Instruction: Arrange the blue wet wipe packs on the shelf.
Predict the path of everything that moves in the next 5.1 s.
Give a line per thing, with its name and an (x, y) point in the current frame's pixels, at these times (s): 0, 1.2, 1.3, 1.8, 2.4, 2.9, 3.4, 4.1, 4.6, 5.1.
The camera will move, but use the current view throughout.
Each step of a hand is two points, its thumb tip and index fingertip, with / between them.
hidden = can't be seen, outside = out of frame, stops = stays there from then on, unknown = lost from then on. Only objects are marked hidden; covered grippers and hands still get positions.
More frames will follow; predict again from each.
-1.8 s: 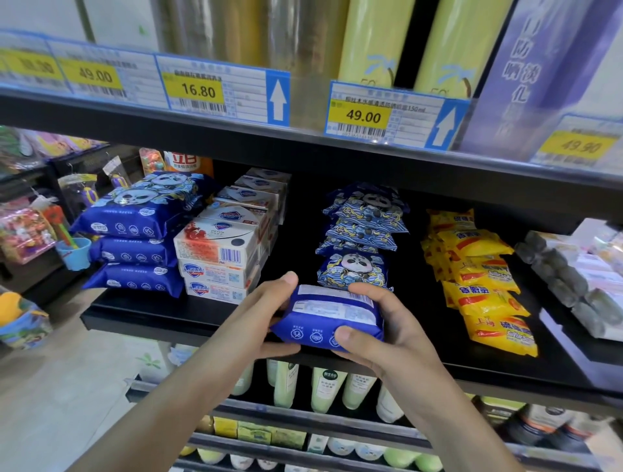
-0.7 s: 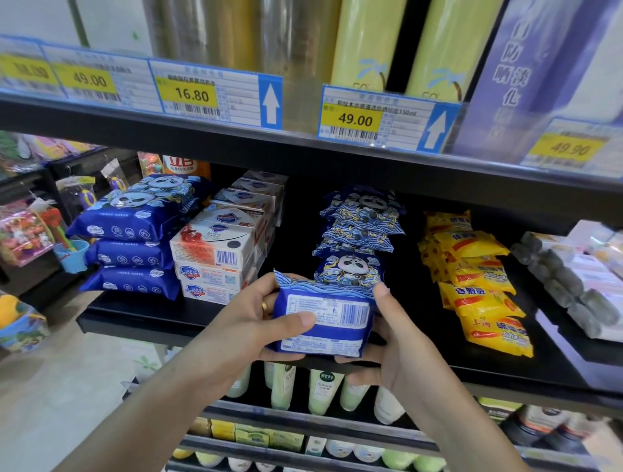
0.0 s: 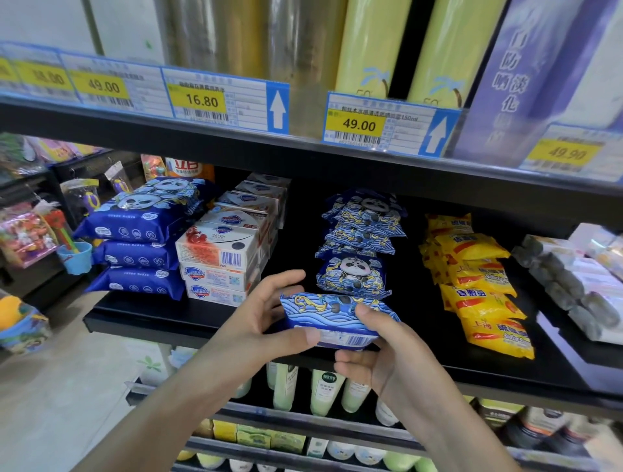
blue panda wet wipe pack: (337, 319) (323, 323) (322, 326) (323, 329) (204, 267) (161, 177) (173, 174) (153, 167) (159, 173) (159, 173)
left hand: (320, 340)/(307, 273) (313, 331)/(310, 288) (311, 337)/(311, 289) (327, 380)/(313, 260) (200, 317)/(211, 219) (153, 196)/(154, 158) (162, 184)/(169, 166) (153, 181)/(172, 154) (300, 327)/(319, 305) (303, 315)/(309, 296)
right hand: (352, 313)/(338, 312) (362, 324)/(356, 288) (366, 315)/(345, 293) (347, 319)/(335, 309) (363, 297)/(351, 293) (362, 299)/(354, 297) (352, 304)/(349, 300) (348, 310)/(341, 305) (347, 296)/(367, 256) (352, 298)/(363, 269)

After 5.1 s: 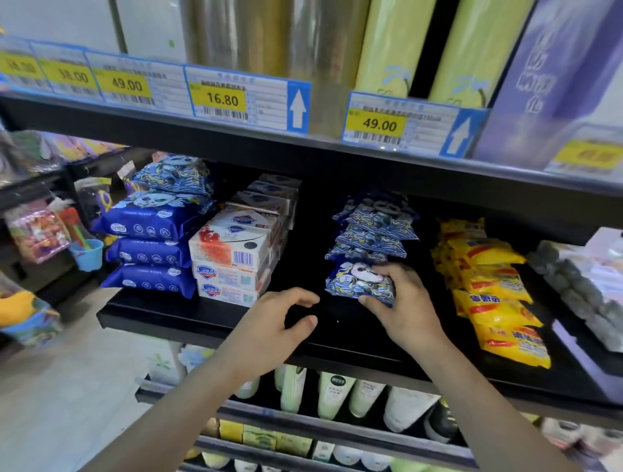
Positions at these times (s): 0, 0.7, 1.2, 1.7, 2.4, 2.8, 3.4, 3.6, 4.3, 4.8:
blue panda wet wipe pack: (362, 280) (339, 300) (339, 310) (349, 312) (330, 327) (329, 321) (333, 326) (337, 327) (331, 327) (332, 332)
left hand: (313, 317)/(320, 298) (334, 301)/(321, 279) (336, 324)/(329, 283) (333, 355)/(301, 261) (326, 312)/(315, 309) (319, 319)/(313, 288) (320, 356)/(318, 307) (316, 353)/(319, 302) (304, 277)/(315, 295) (327, 322)/(322, 315)
right hand: (363, 301)/(374, 272) (366, 329)/(399, 267) (381, 286)/(348, 304) (374, 311)/(365, 296) (340, 354)/(355, 296) (375, 321)/(380, 285) (365, 310)/(340, 316) (357, 321)/(345, 313) (347, 357)/(358, 295) (334, 375)/(389, 275)

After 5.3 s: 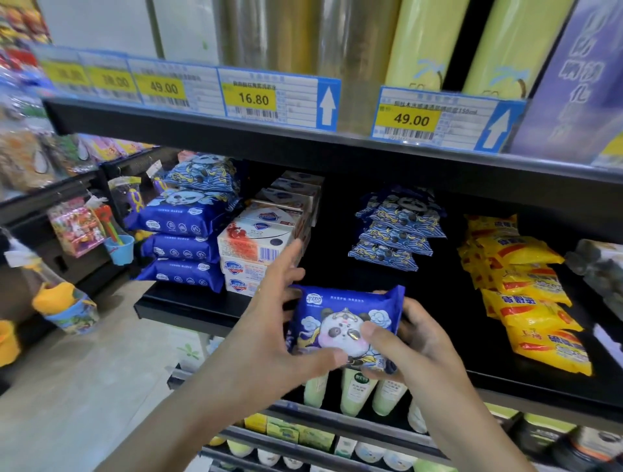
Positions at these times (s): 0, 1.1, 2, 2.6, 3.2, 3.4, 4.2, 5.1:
blue panda wet wipe pack: (346, 327) (196, 179) (171, 184) (176, 186) stops
blue panda wet wipe pack: (408, 214) (408, 214) (408, 214) (408, 214) (402, 214) (408, 219) (365, 282) (395, 295)
left hand: (347, 363)/(305, 247) (180, 204)/(183, 158) (162, 212)/(169, 163) (356, 318)/(370, 292) (354, 311)/(355, 293) (354, 309)/(354, 292) (366, 293)/(354, 269) (346, 315)/(361, 272)
right hand: (364, 327)/(370, 308) (357, 300)/(362, 285) (357, 303)/(357, 286) (393, 281)/(405, 264) (399, 227)/(410, 197) (406, 233)/(421, 203) (389, 296)/(426, 251) (414, 292)/(403, 284)

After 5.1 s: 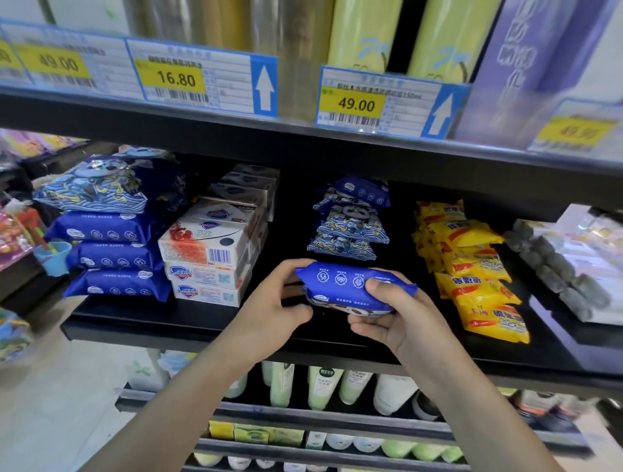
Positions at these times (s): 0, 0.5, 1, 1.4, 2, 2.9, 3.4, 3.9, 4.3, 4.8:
blue panda wet wipe pack: (352, 288) (340, 316) (341, 315) (336, 305) (345, 318) (351, 332) (435, 323) (442, 314) stops
blue panda wet wipe pack: (352, 223) (352, 223) (352, 223) (352, 223) (352, 223) (352, 223) (352, 223) (352, 223) (349, 222) (342, 233)
left hand: (306, 312)/(318, 267) (329, 276)/(337, 299) (331, 302)/(327, 283) (325, 310)/(315, 269) (323, 333)/(325, 276) (326, 310)/(319, 295) (342, 302)/(336, 281) (323, 316)/(323, 299) (322, 317)/(322, 300) (312, 296)/(315, 288)
right hand: (370, 284)/(360, 275) (348, 335)/(352, 287) (357, 331)/(383, 253) (397, 271)/(358, 287) (357, 289)/(346, 292) (348, 351)/(358, 290) (409, 344)/(388, 274) (380, 272)/(380, 236) (350, 241)/(354, 203) (349, 244)/(349, 212)

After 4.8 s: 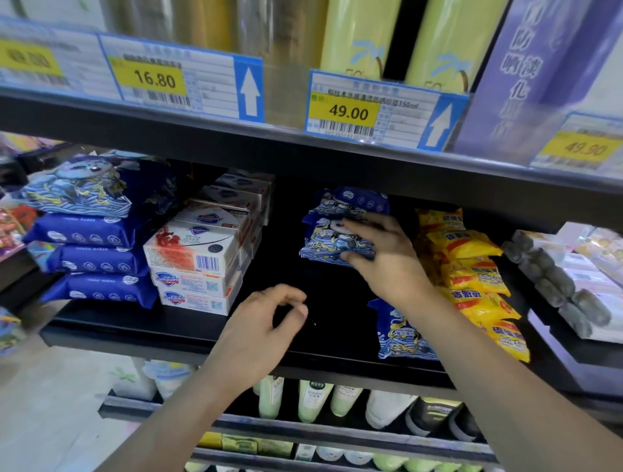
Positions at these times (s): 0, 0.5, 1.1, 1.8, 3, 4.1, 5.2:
blue panda wet wipe pack: (337, 240) (322, 288) (307, 294) (317, 306) (318, 310) (338, 313) (391, 311)
left hand: (303, 307)/(307, 298) (321, 280)/(324, 277) (301, 309)/(295, 272) (274, 337)/(291, 272) (313, 308)/(309, 280) (283, 331)/(291, 292) (346, 307)/(330, 281)
right hand: (344, 252)/(344, 219) (334, 318)/(332, 265) (374, 267)/(357, 268) (332, 297)/(333, 290) (344, 342)/(373, 260) (359, 307)/(352, 289) (392, 351)/(371, 276)

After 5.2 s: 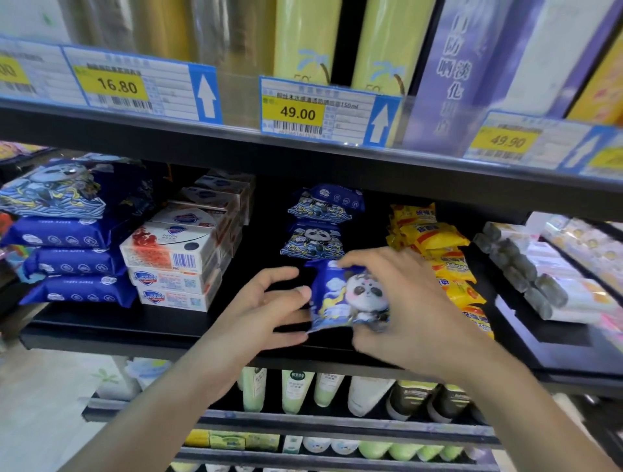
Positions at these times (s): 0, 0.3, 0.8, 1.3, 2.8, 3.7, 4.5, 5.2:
blue panda wet wipe pack: (352, 296) (399, 296) stops
blue panda wet wipe pack: (313, 240) (313, 240) (313, 240) (307, 244) (262, 292) (272, 312) (268, 314) (291, 322)
left hand: (315, 295)/(302, 274) (289, 307)/(293, 288) (280, 312)/(285, 297) (280, 312)/(285, 299) (261, 306)/(247, 260) (230, 271)/(266, 289) (264, 325)/(262, 286) (268, 344)/(277, 285)
right hand: (359, 335)/(338, 266) (399, 319)/(381, 260) (337, 252)/(339, 229) (312, 266)/(318, 227) (311, 247)/(285, 273) (290, 318)/(299, 275) (308, 311)/(319, 262) (302, 304)/(290, 300)

